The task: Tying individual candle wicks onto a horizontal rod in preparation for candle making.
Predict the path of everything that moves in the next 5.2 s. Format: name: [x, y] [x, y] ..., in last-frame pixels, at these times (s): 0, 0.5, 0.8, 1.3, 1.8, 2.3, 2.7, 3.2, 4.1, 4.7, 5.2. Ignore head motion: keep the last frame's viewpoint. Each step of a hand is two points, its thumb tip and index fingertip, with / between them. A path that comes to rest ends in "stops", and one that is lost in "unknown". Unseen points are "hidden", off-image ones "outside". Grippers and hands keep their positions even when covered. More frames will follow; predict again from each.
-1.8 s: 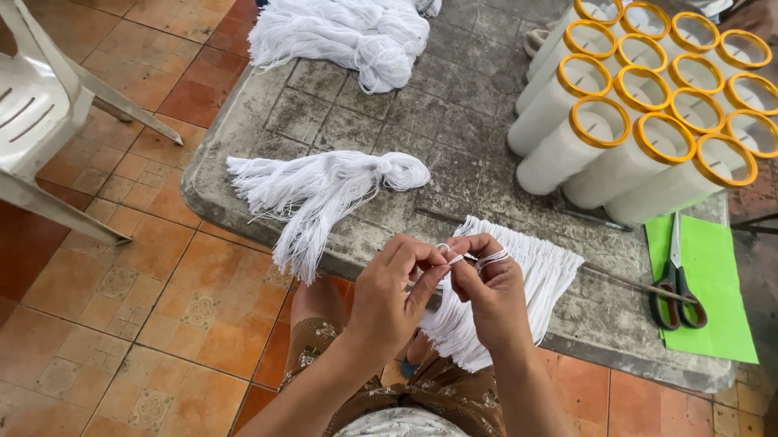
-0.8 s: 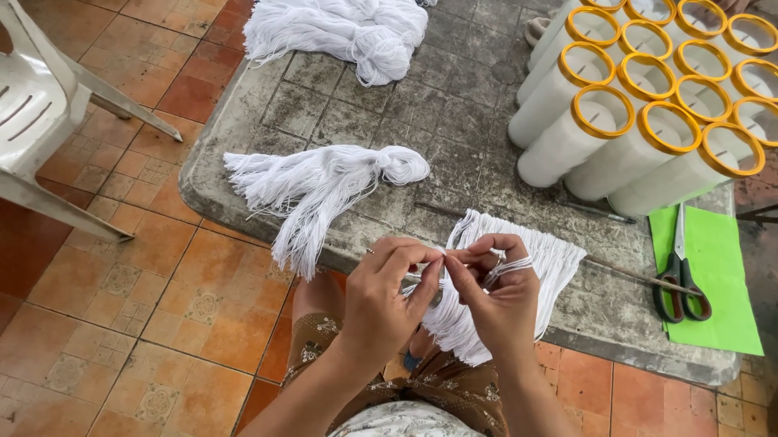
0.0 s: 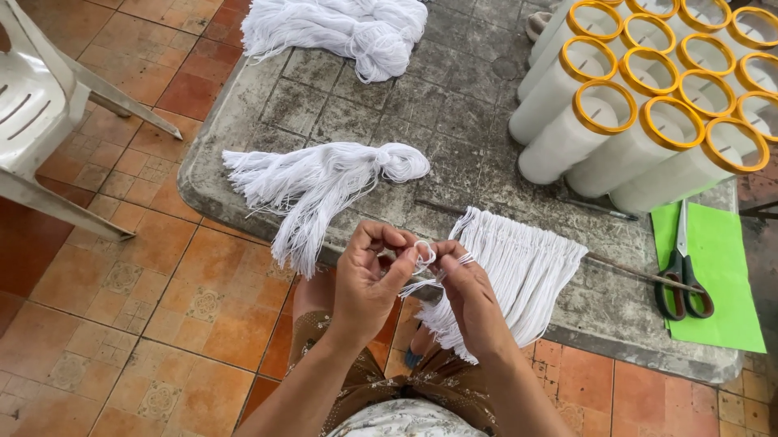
bunch of knotted white wicks: [459, 262] [470, 266] [481, 270] [481, 270] [467, 265] [466, 255] [454, 264] [445, 258] [424, 230] [444, 242] [506, 220]
white wick strand: [424, 254] [415, 259] [415, 255] [420, 260] [407, 256] [418, 264] [430, 272] hidden hidden hidden hidden
white wick strand: hidden hidden hidden hidden hidden hidden hidden hidden [402, 207] [391, 212] [431, 245]
left hand: [419, 251]/[403, 246] [407, 251]/[393, 240] [398, 250]/[388, 240] [410, 257]/[401, 246] [393, 237]/[385, 226] [419, 264]/[422, 257] [422, 259]/[432, 244] [436, 269]/[423, 269] [384, 191]/[380, 154] [371, 190]/[377, 180] [432, 240]/[450, 223]
right hand: [447, 261]/[423, 256] [422, 267]/[423, 265] [420, 264]/[423, 261] [425, 264]/[426, 260] [416, 280]/[417, 280] [416, 279]/[418, 268] [486, 242]/[431, 215] [466, 251]/[419, 232] [410, 182]/[415, 173] [409, 276]/[416, 269] [454, 223]/[466, 208]

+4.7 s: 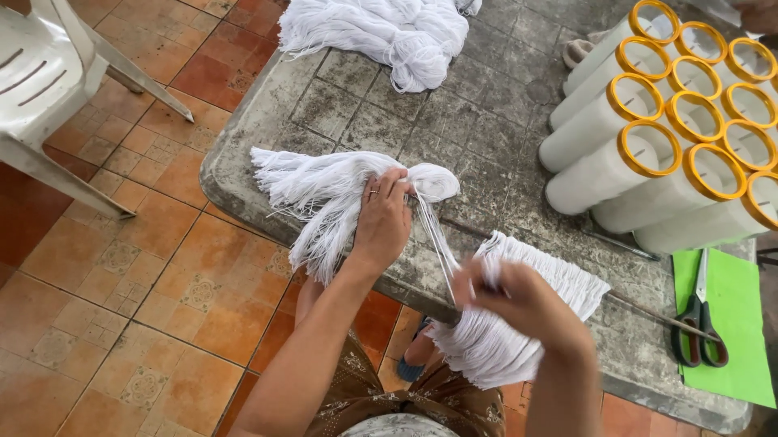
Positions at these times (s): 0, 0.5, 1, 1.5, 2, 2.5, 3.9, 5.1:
bunch of knotted white wicks: [489, 274] [553, 258] [594, 266] [495, 305] [495, 304] [498, 305] [521, 285] [531, 300]
white wick strand: [435, 237] [471, 274] [476, 268] [404, 262] [396, 258] [395, 261] [473, 300] [502, 312]
left hand: [405, 206]/[412, 197] [471, 268]/[491, 252] [412, 253]/[418, 244] [382, 258]/[382, 252] [378, 249]/[370, 249] [376, 272]/[366, 268] [468, 328]/[473, 326] [498, 318]/[491, 316]
right hand: [449, 305]/[457, 298] [498, 254]/[513, 240] [563, 250]/[572, 243] [400, 269]/[407, 260] [402, 264]/[409, 263] [401, 265]/[408, 262] [473, 293]/[471, 294] [493, 310]/[500, 303]

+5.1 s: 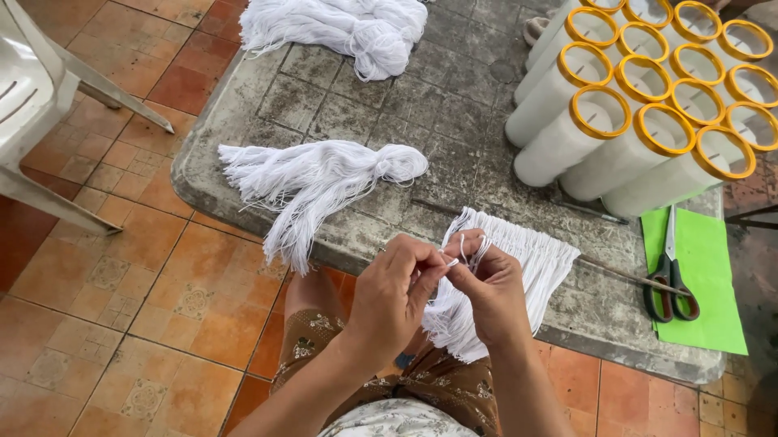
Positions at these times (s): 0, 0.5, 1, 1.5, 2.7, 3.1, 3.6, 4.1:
bunch of knotted white wicks: [479, 251] [471, 258] [466, 257] [468, 253] [466, 263] [496, 262] [488, 282] [446, 283]
white wick strand: [450, 263] [443, 260] [432, 264] [434, 261] [435, 263] [438, 267] [441, 274] [426, 250]
left hand: [441, 266]/[436, 266] [441, 260]/[438, 261] [412, 253]/[418, 262] [424, 256]/[428, 266] [435, 254]/[435, 267] [428, 262]/[428, 282] [438, 289]/[430, 297] [426, 263]/[429, 256]
right hand: [444, 264]/[451, 257] [445, 257]/[441, 269] [451, 261]/[438, 269] [448, 258]/[429, 254] [475, 251]/[443, 252] [430, 281]/[435, 271] [443, 266]/[443, 260] [468, 251]/[453, 260]

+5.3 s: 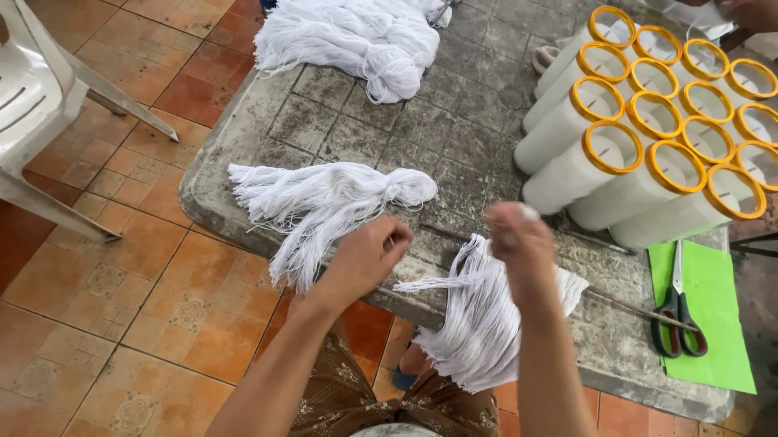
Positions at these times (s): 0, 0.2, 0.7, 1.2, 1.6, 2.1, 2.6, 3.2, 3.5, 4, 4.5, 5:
bunch of knotted white wicks: [468, 278] [438, 286] [454, 366] [554, 246] [577, 255] [477, 301] [482, 304] [429, 256] [565, 253] [568, 261] [461, 260] [497, 304]
white wick strand: hidden [404, 207] [416, 281] [448, 250] [445, 260] [387, 254] [389, 262] [396, 259] [450, 260] [444, 271] [415, 279] [421, 341]
left hand: [407, 254]/[407, 247] [386, 212]/[392, 206] [376, 208]/[388, 187] [412, 255]/[432, 244] [373, 242]/[379, 238] [370, 257]/[362, 253] [376, 260]/[366, 261] [395, 257]/[389, 258] [416, 276]/[433, 287] [393, 264]/[396, 265] [411, 304]/[414, 303] [452, 311]/[450, 302]
right hand: [511, 208]/[497, 213] [406, 207]/[420, 199] [443, 356]/[440, 359] [516, 251]/[519, 240] [531, 270]/[544, 251] [384, 261]/[390, 250] [401, 268]/[412, 269] [393, 271]/[393, 261] [508, 232]/[517, 240] [519, 259]/[539, 239] [415, 273]/[413, 267] [455, 313]/[452, 307]

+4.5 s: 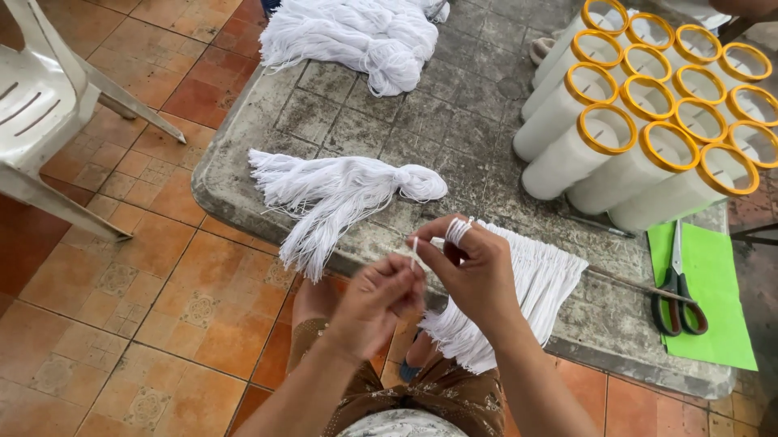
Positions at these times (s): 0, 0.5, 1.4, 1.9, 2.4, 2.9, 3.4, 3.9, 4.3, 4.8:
bunch of knotted white wicks: [457, 232] [491, 271] [489, 261] [477, 257] [483, 261] [474, 252] [458, 256] [474, 263] [471, 265] [461, 260]
white wick strand: [415, 252] [420, 307] [455, 263] [444, 274] [438, 263] [431, 285] [440, 262] [448, 267] hidden hidden
left hand: [411, 277]/[414, 277] [448, 277]/[446, 267] [449, 262]/[454, 263] [444, 264]/[438, 267] [420, 249]/[425, 261] [439, 259]/[434, 273] [431, 261]/[424, 264] [474, 273]/[459, 258] [464, 271]/[457, 268] [419, 274]/[420, 295]
right hand: [414, 246]/[412, 239] [452, 281]/[449, 276] [462, 266]/[458, 270] [461, 257]/[454, 269] [457, 262]/[450, 263] [434, 277]/[435, 270] [451, 277]/[448, 278] [481, 242]/[446, 240] [492, 240]/[468, 225] [513, 240]/[503, 241]

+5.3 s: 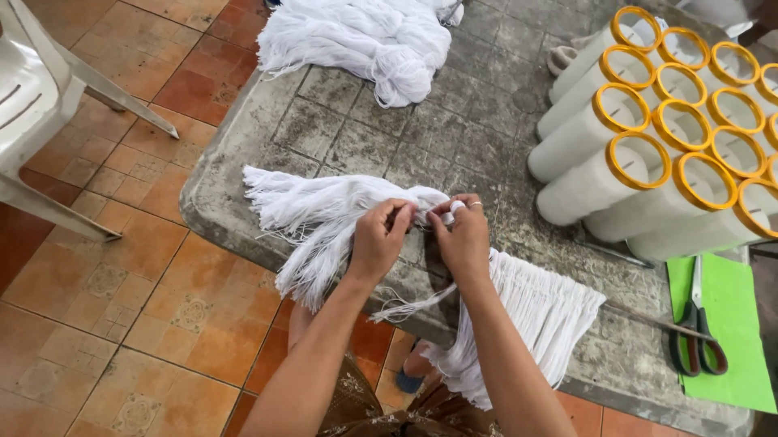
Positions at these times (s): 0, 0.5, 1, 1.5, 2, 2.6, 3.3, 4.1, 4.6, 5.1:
bunch of knotted white wicks: [432, 300] [472, 408] [583, 269] [512, 321] [495, 316] [495, 317] [465, 310] [590, 306] [588, 295] [473, 309]
white wick strand: [422, 218] [429, 350] [462, 277] [404, 283] [395, 285] [400, 285] [427, 307] [479, 308] [455, 285] [425, 315]
left hand: [408, 204]/[416, 209] [391, 188]/[404, 202] [414, 277]/[428, 275] [369, 259]/[372, 256] [388, 292]/[382, 289] [386, 285]/[376, 283] [430, 312]/[424, 305] [432, 320]/[446, 316] [373, 294]/[369, 291] [414, 329]/[409, 327]
right hand: [429, 215]/[436, 213] [450, 417]/[448, 419] [536, 269]/[543, 271] [426, 293]/[434, 281] [396, 289]/[406, 290] [396, 297]/[404, 283] [418, 317]/[423, 314] [542, 281]/[548, 282] [544, 282]/[553, 286] [429, 322]/[430, 319]

